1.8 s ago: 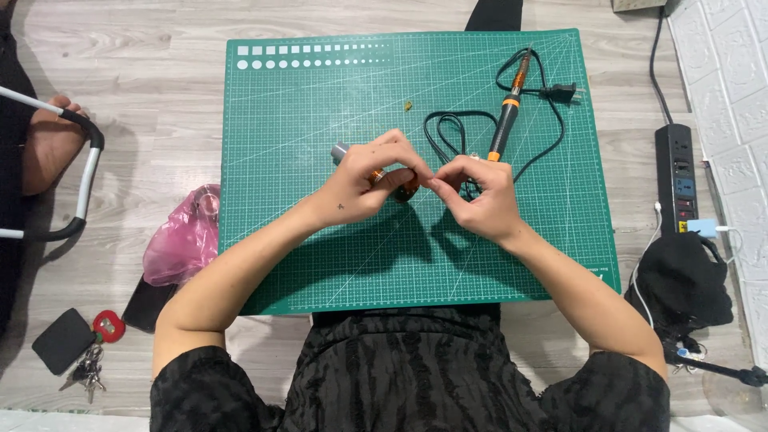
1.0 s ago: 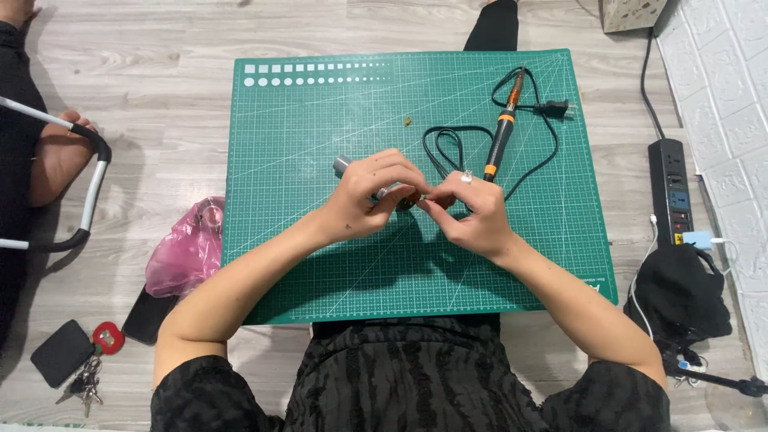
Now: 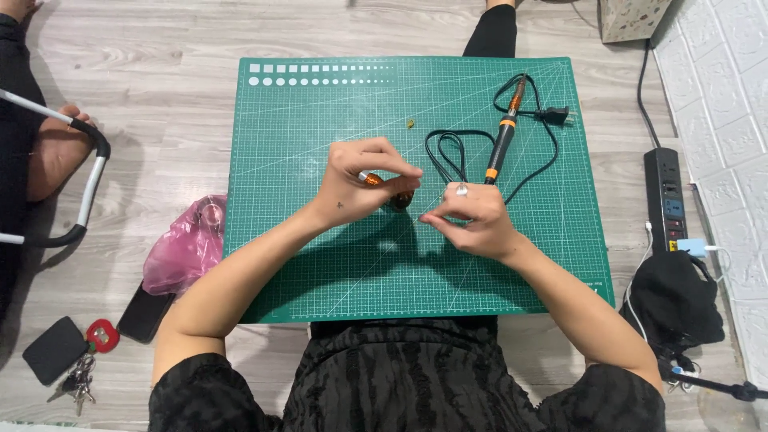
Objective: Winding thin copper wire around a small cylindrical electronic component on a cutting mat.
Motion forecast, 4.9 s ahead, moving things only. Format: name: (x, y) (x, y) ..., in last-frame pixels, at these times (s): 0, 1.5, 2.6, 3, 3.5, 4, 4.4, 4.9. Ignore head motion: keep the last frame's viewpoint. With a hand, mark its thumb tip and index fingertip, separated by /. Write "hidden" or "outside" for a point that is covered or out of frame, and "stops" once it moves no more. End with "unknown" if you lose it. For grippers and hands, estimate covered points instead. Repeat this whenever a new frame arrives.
small dark cylindrical component with copper-orange wrapping: (402, 198) (412, 204) (413, 195) stops
left hand: (418, 179)/(419, 177) (424, 191)/(437, 192) (429, 191)/(438, 177) (424, 191)/(441, 183) (432, 200)/(438, 190) (430, 191)/(434, 188) (423, 183)/(432, 179) (420, 184)/(432, 179)
right hand: (424, 212)/(431, 222) (424, 204)/(429, 199) (439, 186)/(441, 185) (441, 183)/(449, 181) (436, 192)/(441, 188) stops

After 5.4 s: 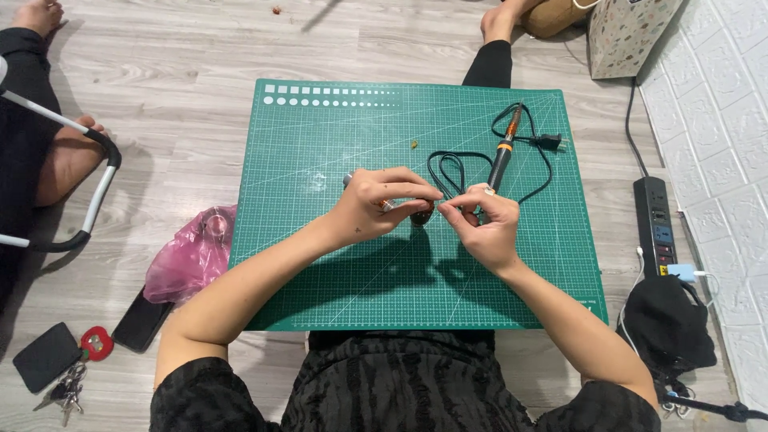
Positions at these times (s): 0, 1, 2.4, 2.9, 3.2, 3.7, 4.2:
small dark cylindrical component with copper-orange wrapping: (422, 212) (420, 220) (418, 230) (410, 211) (404, 205) (409, 210) hidden
left hand: (426, 201)/(439, 196) (429, 208)/(437, 210) (430, 218)/(433, 206) (421, 195)/(434, 190) (410, 177)/(425, 178) (421, 197)/(428, 188) (434, 215)/(441, 219)
right hand: (439, 203)/(443, 206) (434, 210)/(442, 211) (429, 224)/(433, 222) (433, 212)/(431, 208) (438, 206)/(438, 203) (436, 209)/(438, 207) (434, 210)/(439, 210)

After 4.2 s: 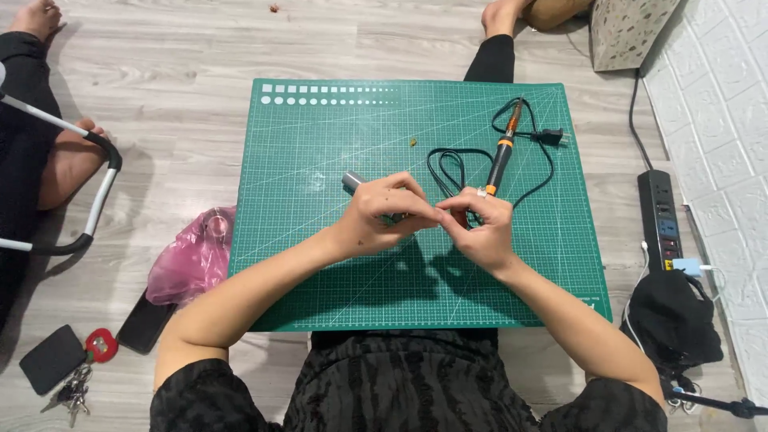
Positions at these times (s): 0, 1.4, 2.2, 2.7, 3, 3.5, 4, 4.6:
left hand: (432, 214)/(439, 218) (421, 197)/(426, 194) (428, 212)/(435, 216) (424, 208)/(431, 210) (417, 190)/(432, 196) (423, 197)/(428, 195) (427, 199)/(433, 188) (434, 217)/(439, 212)

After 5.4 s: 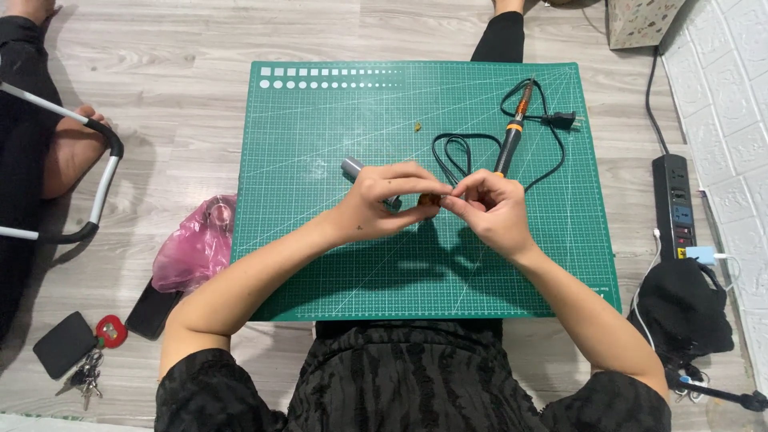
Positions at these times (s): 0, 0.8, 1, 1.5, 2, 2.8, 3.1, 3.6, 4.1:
small dark cylindrical component with copper-orange wrapping: (428, 203) (428, 205) (426, 216) (427, 210) (429, 214) (422, 211) (425, 213) stops
left hand: (438, 206)/(449, 194) (440, 208)/(446, 190) (436, 208)/(441, 203) (432, 194)/(437, 197) (432, 199)/(446, 205) (426, 197)/(440, 197) (429, 196)/(451, 195) stops
right hand: (445, 201)/(454, 197) (438, 205)/(437, 190) (438, 211)/(431, 191) (435, 212)/(425, 190) (433, 216)/(422, 198) (433, 210)/(427, 190) (435, 210)/(427, 190) (436, 212)/(427, 193) (437, 212)/(430, 204)

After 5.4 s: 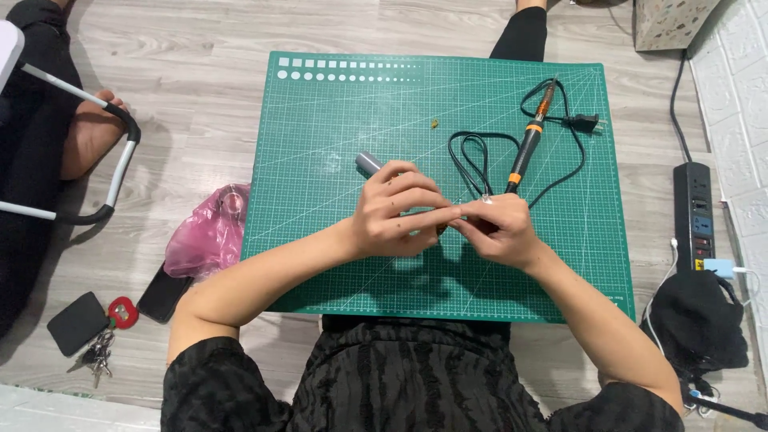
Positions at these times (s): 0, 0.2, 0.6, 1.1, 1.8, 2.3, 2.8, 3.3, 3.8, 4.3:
left hand: (450, 210)/(460, 218) (456, 215)/(454, 217) (445, 204)/(458, 205) (444, 204)/(462, 230) (458, 227)/(463, 229) (445, 207)/(465, 218) (463, 232)/(468, 227) (460, 267)/(473, 216) (459, 201)/(468, 149) (457, 213)/(473, 161)

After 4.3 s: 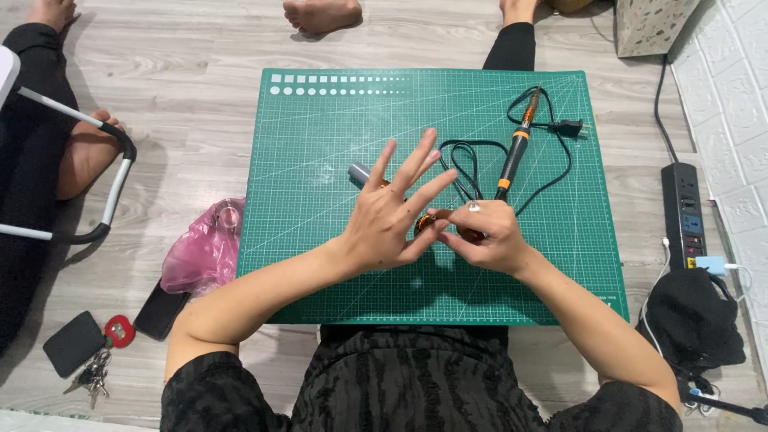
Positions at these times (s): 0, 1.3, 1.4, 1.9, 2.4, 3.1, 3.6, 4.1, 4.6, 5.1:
left hand: (446, 219)/(459, 168) (445, 222)/(474, 182) (442, 219)/(474, 179) (444, 216)/(451, 187) (445, 199)/(446, 191) (437, 216)/(458, 225) (449, 219)/(462, 207) (448, 215)/(458, 200) (446, 211)/(459, 200) (441, 209)/(461, 195)
right hand: (437, 232)/(437, 225) (439, 232)/(436, 216) (438, 230)/(439, 226) (439, 225)/(435, 209) (447, 217)/(447, 217) (433, 232)/(437, 223) (437, 225)/(439, 207) (447, 224)/(450, 223) (451, 224)/(453, 222) (450, 216)/(453, 205)

